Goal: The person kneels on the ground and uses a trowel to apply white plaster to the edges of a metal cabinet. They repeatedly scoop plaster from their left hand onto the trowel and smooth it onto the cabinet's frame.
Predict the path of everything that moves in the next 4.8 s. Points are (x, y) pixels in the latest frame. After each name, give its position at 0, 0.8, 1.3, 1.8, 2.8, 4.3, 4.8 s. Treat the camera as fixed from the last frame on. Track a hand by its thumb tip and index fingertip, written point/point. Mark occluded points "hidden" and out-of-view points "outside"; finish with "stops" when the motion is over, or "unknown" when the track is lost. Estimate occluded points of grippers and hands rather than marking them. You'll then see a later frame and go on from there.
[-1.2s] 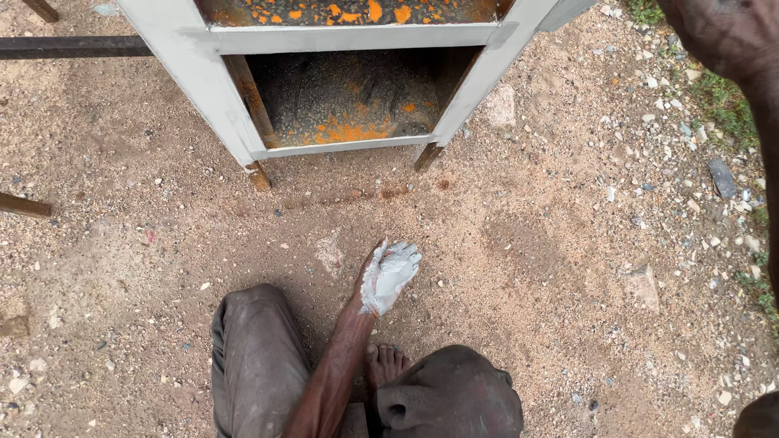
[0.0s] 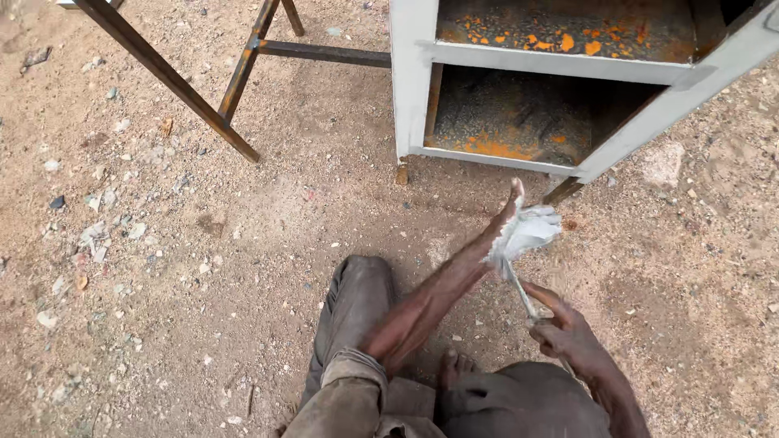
plaster-coated metal trowel: (521, 292) hidden hidden hidden (499, 277) hidden hidden
left hand: (508, 181)/(550, 201) (477, 256)/(499, 267) (477, 258)/(500, 269) (487, 261)/(509, 272) (461, 209)/(501, 198) (471, 254)/(494, 262) (476, 262)/(498, 271)

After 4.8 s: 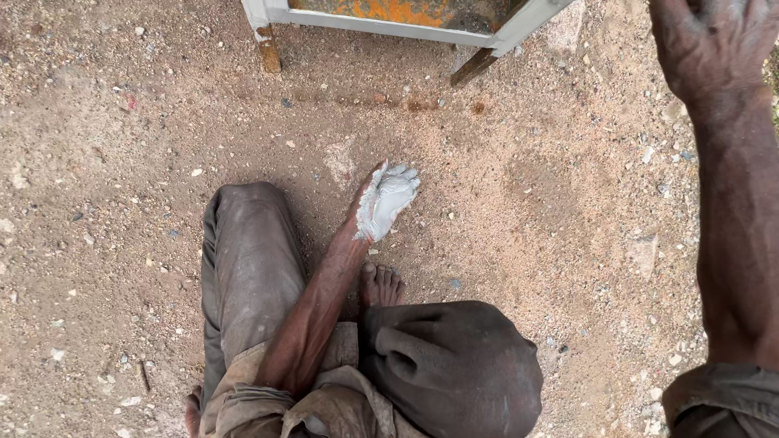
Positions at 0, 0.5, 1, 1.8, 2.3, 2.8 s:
plaster-coated metal trowel: hidden (657, 58) (418, 179) (528, 153) hidden hidden
left hand: (382, 162)/(405, 166) (405, 115)/(426, 104) (367, 113)/(418, 93) (362, 106)/(399, 111) (369, 150)/(394, 151) (371, 159)/(395, 160)

